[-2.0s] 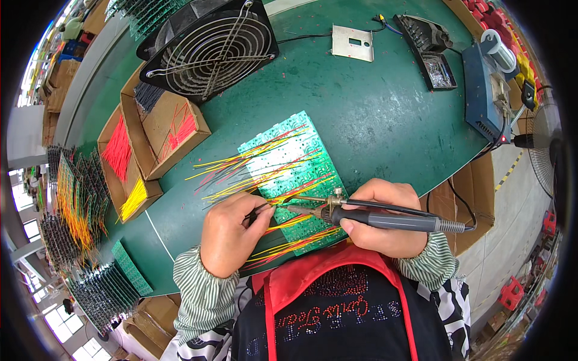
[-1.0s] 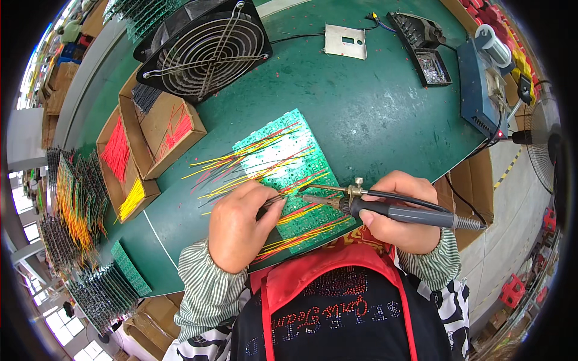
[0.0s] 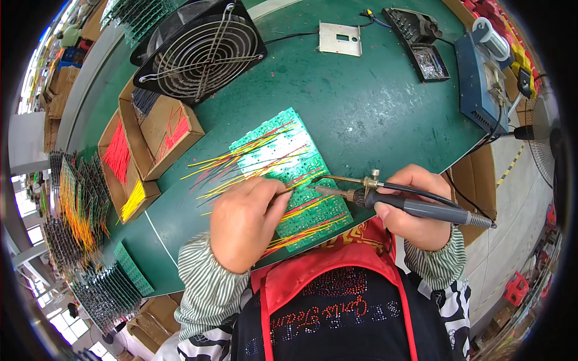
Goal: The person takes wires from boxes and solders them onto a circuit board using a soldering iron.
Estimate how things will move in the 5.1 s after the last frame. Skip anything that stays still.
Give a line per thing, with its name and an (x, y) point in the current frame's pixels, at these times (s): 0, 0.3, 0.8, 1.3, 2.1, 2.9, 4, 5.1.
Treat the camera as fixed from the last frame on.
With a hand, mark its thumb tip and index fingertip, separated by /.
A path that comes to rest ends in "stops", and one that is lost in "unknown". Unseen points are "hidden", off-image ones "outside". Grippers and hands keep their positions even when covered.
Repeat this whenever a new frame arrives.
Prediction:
grey soldering iron with solder feeder: (415, 208) (411, 205) (419, 204) (430, 203) (432, 205) (385, 239) (404, 236) (427, 214)
small bunch of black wires: (279, 193) (282, 192) (279, 194) (302, 184) (295, 184) (263, 231) (285, 220) hidden
left hand: (283, 199)/(278, 192) (291, 194)/(285, 189) (288, 196)/(283, 192) (310, 185)/(303, 183) (302, 188)/(296, 184) (271, 231)/(267, 228) (283, 224)/(281, 219) (224, 236)/(222, 231)
right hand: (379, 209)/(388, 194) (377, 207)/(383, 191) (384, 205)/(393, 192) (400, 200)/(406, 188) (400, 205)/(408, 190) (347, 241)/(357, 229) (370, 238)/(379, 225) (394, 218)/(399, 202)

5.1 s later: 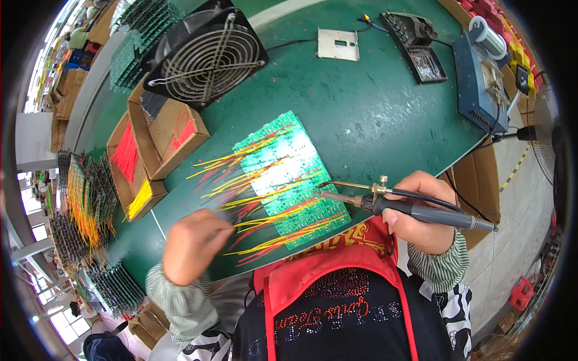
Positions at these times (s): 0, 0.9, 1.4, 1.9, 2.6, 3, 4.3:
grey soldering iron with solder feeder: (420, 212) (414, 180) (416, 190) (419, 208) (417, 231) (411, 226) (421, 225)
small bunch of black wires: hidden hidden (162, 106) (200, 138) (293, 212) stops
left hand: (226, 234)/(225, 229) (168, 99)/(168, 93) (155, 103)/(154, 103) (157, 127)/(158, 126) (298, 216)/(294, 207) (303, 212)/(297, 205) (298, 214)/(292, 209)
right hand: (387, 216)/(393, 200) (383, 183)/(391, 170) (385, 192)/(393, 181) (384, 207)/(392, 192) (386, 232)/(393, 218) (380, 227)/(387, 214) (388, 226)/(396, 213)

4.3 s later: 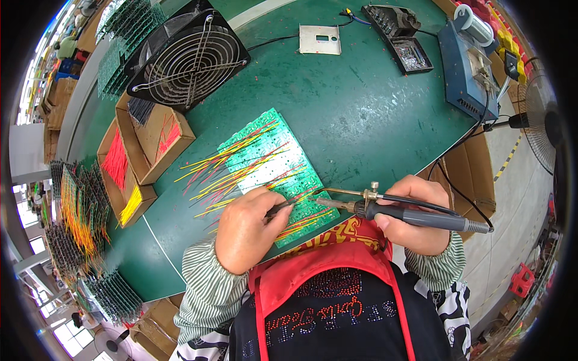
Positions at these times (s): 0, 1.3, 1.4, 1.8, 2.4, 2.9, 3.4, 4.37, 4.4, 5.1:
grey soldering iron with solder feeder: (413, 217) (427, 223) (426, 233) (384, 256) (379, 250) (394, 252) (396, 247) (412, 241) (412, 241) (417, 241)
small bunch of black wires: (278, 208) (287, 201) (245, 210) (265, 244) (264, 243) (254, 245) (277, 238) (295, 229) stops
left hand: (286, 211)/(280, 206) (292, 204)/(287, 197) (251, 206)/(245, 200) (273, 245)/(268, 241) (274, 245)/(267, 242) (255, 240)/(250, 234) (286, 239)/(281, 234) (295, 233)/(290, 228) (298, 232)/(294, 226) (302, 231)/(297, 226)
right hand: (379, 219)/(386, 205) (395, 225)/(403, 209) (394, 234)/(402, 218) (352, 260)/(359, 246) (346, 255)/(353, 242) (362, 254)/(368, 241) (365, 251)/(370, 238) (382, 246)/(388, 232) stops

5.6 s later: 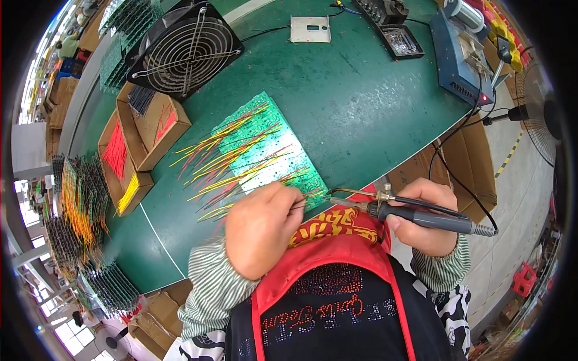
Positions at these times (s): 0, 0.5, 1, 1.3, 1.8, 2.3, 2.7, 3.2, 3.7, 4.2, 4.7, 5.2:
grey soldering iron with solder feeder: (422, 218) (418, 212) (427, 209) (427, 197) (410, 173) (398, 142) (394, 139) (395, 140) (392, 146) stops
small bunch of black wires: (296, 206) (302, 200) (302, 199) (257, 198) (153, 113) hidden hidden hidden hidden hidden hidden hidden
small bunch of red wires: hidden hidden hidden hidden hidden hidden hidden hidden (173, 127) (170, 116) (158, 110) (161, 111)
left hand: (298, 203)/(293, 201) (310, 202)/(305, 196) (309, 202)/(304, 195) (268, 195)/(263, 193) (151, 115)/(152, 118) (157, 127)/(152, 127) (154, 133)/(150, 134) (171, 117)/(171, 116) (178, 123)/(172, 125) (171, 118)/(167, 119) (162, 108)/(164, 109) (165, 111)/(168, 109)
right hand: (391, 221)/(398, 205) (385, 215)/(393, 200) (397, 211)/(402, 195) (397, 197)/(400, 182) (380, 175)/(387, 161) (366, 146)/(373, 133) (360, 147)/(369, 132) (361, 147)/(368, 134) (357, 151)/(364, 136) (358, 153)/(366, 137) (359, 153)/(367, 137) (357, 149)/(364, 134)

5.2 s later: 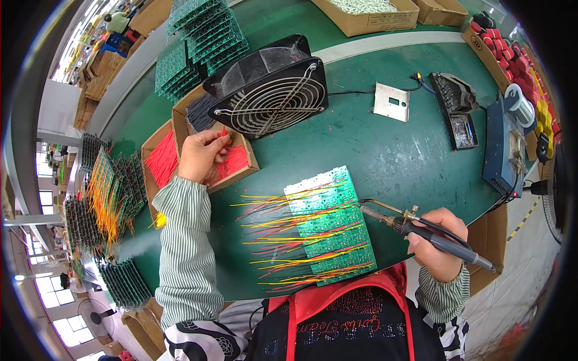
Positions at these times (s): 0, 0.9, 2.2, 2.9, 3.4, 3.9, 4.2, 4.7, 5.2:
grey soldering iron with solder feeder: (437, 240) (439, 241) (438, 243) (417, 237) (386, 225) (385, 223) (400, 222) (404, 221) (407, 221)
small bunch of red wires: (222, 137) (221, 142) hidden (279, 200) (281, 206) (282, 205) (267, 198) (296, 200) (296, 201)
left hand: (227, 138)/(229, 137) (220, 141)/(216, 141) (202, 148)/(200, 148) (286, 207)/(282, 200) (289, 208)/(285, 205) (289, 208)/(284, 204) (274, 199)/(271, 194) (304, 203)/(300, 197) (304, 203)/(299, 198)
right hand: (410, 237)/(419, 226) (413, 239)/(421, 228) (413, 239)/(421, 227) (388, 235)/(394, 222) (354, 225)/(361, 214) (352, 224)/(360, 213) (368, 222)/(374, 210) (373, 220)/(379, 208) (375, 220)/(381, 208)

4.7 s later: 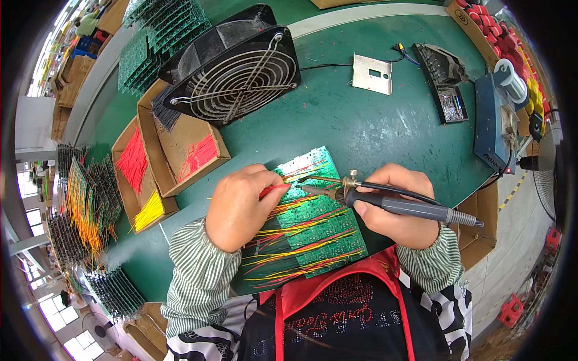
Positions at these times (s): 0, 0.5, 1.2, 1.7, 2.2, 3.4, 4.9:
grey soldering iron with solder feeder: (396, 205) (399, 205) (409, 199) (422, 200) hidden (384, 234) (405, 229)
small bunch of red wires: (273, 189) (273, 190) (290, 181) (281, 164) (309, 172) (266, 219) (282, 213)
left hand: (281, 190)/(277, 185) (281, 190)/(276, 186) (297, 184)/(292, 179) (284, 170)/(280, 167) (314, 176)/(309, 170) (273, 219)/(270, 215) (287, 216)/(282, 212)
right hand: (361, 206)/(366, 192) (363, 206)/(368, 192) (376, 199)/(381, 187) (388, 199)/(395, 186) unknown

